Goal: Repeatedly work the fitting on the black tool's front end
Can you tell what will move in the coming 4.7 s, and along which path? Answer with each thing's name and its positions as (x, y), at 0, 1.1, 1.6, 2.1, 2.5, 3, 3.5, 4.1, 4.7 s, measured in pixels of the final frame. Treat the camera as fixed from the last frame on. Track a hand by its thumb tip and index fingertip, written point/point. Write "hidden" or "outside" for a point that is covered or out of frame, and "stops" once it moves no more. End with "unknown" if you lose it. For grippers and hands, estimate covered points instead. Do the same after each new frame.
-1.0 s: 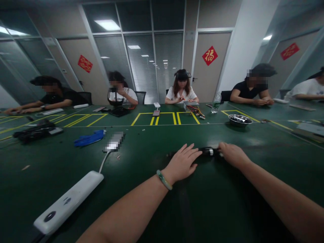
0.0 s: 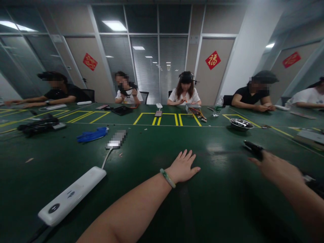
black corded electric screwdriver: (280, 164) (280, 164) (245, 160) (220, 157) (205, 155) (180, 159) stops
left hand: (201, 168)/(197, 155) (200, 175)/(203, 161) (203, 173)/(203, 160) (205, 173)/(205, 159) (209, 169)/(209, 152) (203, 162)/(201, 148) (201, 167)/(201, 157) (203, 170)/(202, 165) (202, 168)/(202, 166)
right hand: (250, 155)/(256, 152) (188, 171)/(183, 157) unknown

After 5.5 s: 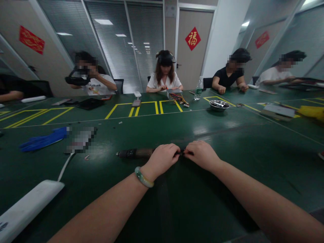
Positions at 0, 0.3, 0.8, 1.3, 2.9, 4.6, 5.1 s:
black corded electric screwdriver: (149, 153) (149, 153) (149, 153) (149, 153) (268, 144) hidden hidden
left hand: (179, 156)/(180, 153) (179, 155)/(180, 153) (179, 155)/(179, 154) (179, 156)/(180, 150) (180, 159)/(179, 145) (179, 157)/(180, 144) (180, 157)/(178, 140)
right hand: (186, 155)/(186, 155) (186, 155)/(186, 154) (184, 153)/(185, 154) (184, 152)/(182, 152) (237, 140)/(242, 131) unknown

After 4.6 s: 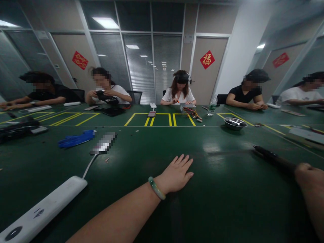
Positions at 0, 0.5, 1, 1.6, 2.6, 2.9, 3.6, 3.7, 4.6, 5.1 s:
black corded electric screwdriver: hidden hidden (225, 160) (170, 165) (168, 165) (165, 164) (169, 164) (168, 164) stops
left hand: (194, 174)/(195, 160) (195, 174)/(194, 155) (200, 176)/(198, 153) (191, 171)/(188, 145) (189, 173)/(190, 161) (185, 172)/(187, 162) (194, 170)/(194, 168) stops

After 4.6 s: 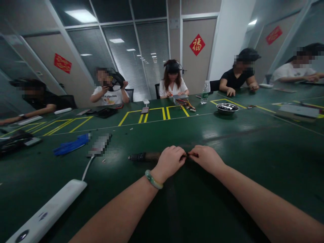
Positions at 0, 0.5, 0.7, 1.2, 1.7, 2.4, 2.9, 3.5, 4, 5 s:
left hand: (185, 158)/(185, 157) (186, 158)/(185, 157) (186, 158)/(185, 157) (185, 157)/(185, 156) (184, 158)/(186, 156) (182, 160)/(185, 152) (183, 163)/(187, 152) (182, 163)/(187, 151) (184, 155)/(187, 154) (184, 156)/(187, 154)

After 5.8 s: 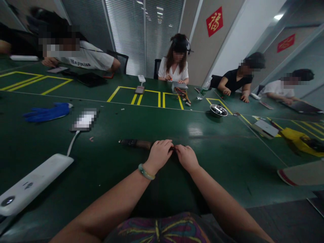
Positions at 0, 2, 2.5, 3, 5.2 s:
black corded electric screwdriver: (149, 145) (245, 154) stops

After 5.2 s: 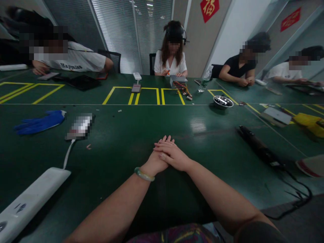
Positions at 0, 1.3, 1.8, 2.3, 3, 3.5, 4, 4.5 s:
black corded electric screwdriver: (259, 146) (243, 144) (165, 145) (156, 146) (148, 151) stops
right hand: (160, 156)/(154, 149) (249, 152)/(257, 156) (178, 148)/(181, 140) (173, 153)/(172, 142) (191, 161)/(188, 150) (187, 155)/(189, 153) (192, 159)/(197, 162) (197, 158)/(195, 158)

